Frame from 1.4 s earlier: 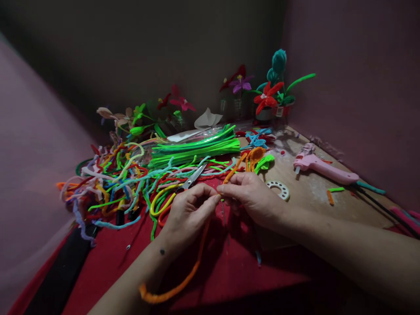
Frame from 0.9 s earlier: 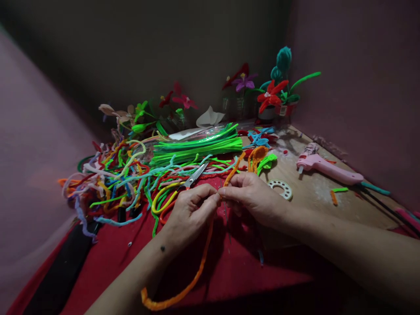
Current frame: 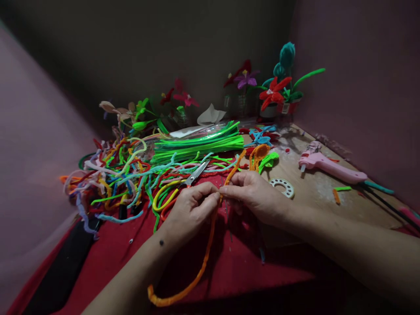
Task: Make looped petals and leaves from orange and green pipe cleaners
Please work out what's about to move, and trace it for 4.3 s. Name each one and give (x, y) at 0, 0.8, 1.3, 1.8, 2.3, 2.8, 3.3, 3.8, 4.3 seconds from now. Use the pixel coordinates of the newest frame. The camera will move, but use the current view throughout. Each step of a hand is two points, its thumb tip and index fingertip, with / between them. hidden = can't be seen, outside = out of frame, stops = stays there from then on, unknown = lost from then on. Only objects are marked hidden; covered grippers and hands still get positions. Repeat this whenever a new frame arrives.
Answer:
orange pipe cleaner: (215, 217) (214, 215) (217, 216) (214, 216) (216, 220) (219, 219) (215, 210) (214, 206) (225, 183)
left hand: (221, 195)/(220, 208) (220, 190)/(218, 205) (223, 192)/(220, 206) (219, 195)/(218, 202) (221, 196)/(221, 200) (222, 195)/(223, 200) (218, 186)/(214, 197) (221, 189)/(221, 199) (223, 190)/(227, 201)
right hand: (218, 189)/(227, 197) (220, 186)/(227, 196) (220, 187)/(228, 196) (220, 189)/(226, 196) (220, 187)/(229, 193) (221, 192)/(228, 196) (223, 187)/(230, 189) (223, 185)/(228, 195) (225, 170)/(229, 183)

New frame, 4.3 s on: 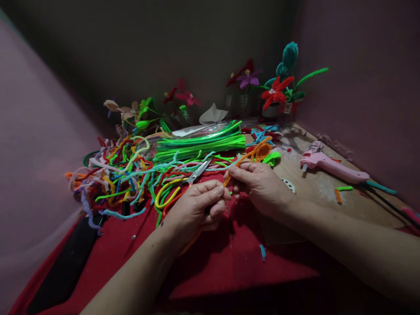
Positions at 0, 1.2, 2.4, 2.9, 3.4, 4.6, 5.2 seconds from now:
orange pipe cleaner: (227, 180) (247, 167) (220, 187) (232, 199) (224, 163) (211, 172) (213, 169)
left hand: (225, 187)/(229, 198) (220, 191)/(221, 201) (184, 163)/(182, 171) (221, 174)/(217, 183) (201, 152)/(201, 156) (195, 157)/(189, 163) (211, 164)/(213, 168)
right hand: (227, 168)/(230, 181) (258, 129)/(263, 139) (240, 151)/(234, 147) (219, 187)/(219, 189) (232, 163)/(215, 170) (222, 183)/(228, 186) (225, 174)/(226, 183)

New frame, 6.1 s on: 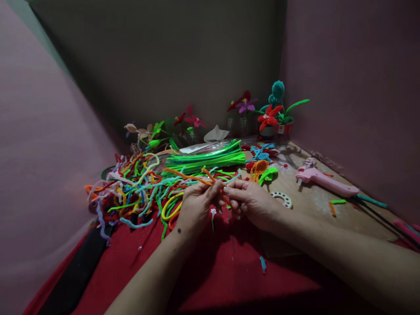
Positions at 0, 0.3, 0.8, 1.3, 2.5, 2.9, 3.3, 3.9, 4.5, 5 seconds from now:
orange pipe cleaner: (210, 182) (210, 182) (210, 183) (212, 182) (212, 184) (213, 183) (214, 183) (213, 184) (213, 184) (218, 188)
left hand: (223, 182)/(228, 190) (218, 178)/(218, 192) (225, 184)/(225, 189) (220, 181)/(217, 198) (222, 183)/(219, 194) (220, 183)/(219, 194) (222, 187)/(221, 189) (222, 186)/(218, 193) (221, 185)/(215, 196) (223, 186)/(216, 199)
right hand: (224, 189)/(227, 194) (223, 193)/(219, 200) (220, 194)/(221, 208) (219, 204)/(222, 217) (223, 202)/(223, 201) (222, 202)/(224, 203) (225, 195)/(221, 196) (222, 197)/(224, 205) (222, 203)/(228, 209) (223, 202)/(228, 209)

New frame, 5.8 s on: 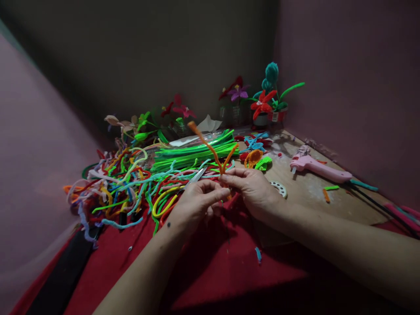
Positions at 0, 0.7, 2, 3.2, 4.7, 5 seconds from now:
orange pipe cleaner: (222, 171) (224, 169) (215, 182) (216, 186) (213, 186) (217, 195)
left hand: (229, 188)/(223, 195) (232, 191)/(227, 199) (215, 189)/(220, 189) (210, 188)/(213, 183) (218, 191)/(216, 201) (220, 194)/(213, 205)
right hand: (220, 178)/(223, 183) (222, 175)/(227, 178) (223, 195)/(226, 196) (219, 191)/(222, 193) (223, 194)/(220, 199) (218, 187)/(212, 189)

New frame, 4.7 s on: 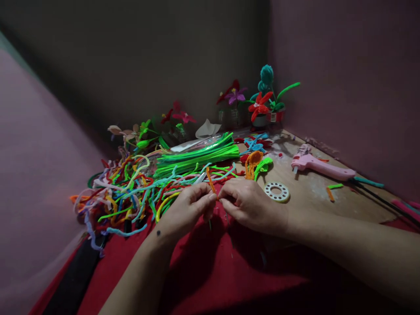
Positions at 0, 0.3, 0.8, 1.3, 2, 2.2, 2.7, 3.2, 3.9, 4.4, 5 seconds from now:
orange pipe cleaner: (214, 191) (218, 199) (218, 197) (217, 194) (217, 196) (221, 203) (228, 209) (229, 210) (229, 212) (224, 202) (224, 211)
left hand: (219, 196)/(217, 205) (221, 198)/(215, 209) (215, 190)/(213, 201) (212, 188)/(213, 197) (216, 190)/(214, 195) (216, 189)/(214, 193) (213, 190)/(214, 196) (219, 187)/(219, 195) (220, 188)/(217, 198) (216, 190)/(215, 199) (219, 187)/(217, 197)
right hand: (224, 198)/(222, 203) (219, 191)/(213, 193) (221, 198)/(224, 203) (218, 199)/(223, 205) (219, 199)/(226, 205) (216, 200)/(220, 207) (219, 207)/(222, 210) (219, 203)/(221, 207) (218, 207)/(224, 215) (220, 208)/(228, 217) (218, 209)/(222, 215)

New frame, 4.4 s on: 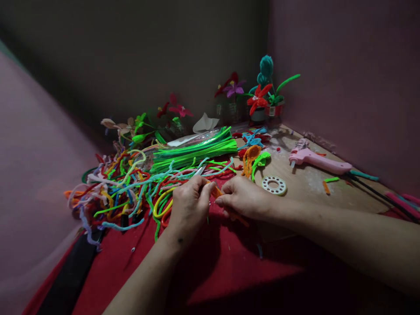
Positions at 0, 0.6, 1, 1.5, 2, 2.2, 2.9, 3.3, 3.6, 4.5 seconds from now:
orange pipe cleaner: (221, 196) (221, 205) (222, 206) (218, 208) (214, 210) (215, 186) (219, 185) (221, 187) (220, 188) (218, 192)
left hand: (213, 184)/(212, 193) (216, 181)/(214, 191) (215, 184)/(211, 192) (214, 188)/(211, 196) (217, 189)/(215, 193) (208, 185)/(213, 178) (205, 206)/(220, 201) (215, 196)/(219, 199) (215, 200)/(217, 205) (217, 205)/(217, 211)
right hand: (217, 202)/(225, 211) (216, 203)/(219, 208) (216, 205)/(223, 210) (214, 209)/(219, 214) (214, 204)/(219, 208) (214, 194)/(222, 196) (216, 186)/(223, 186) (216, 186)/(225, 187) (217, 191)/(227, 190) (220, 196)/(225, 198)

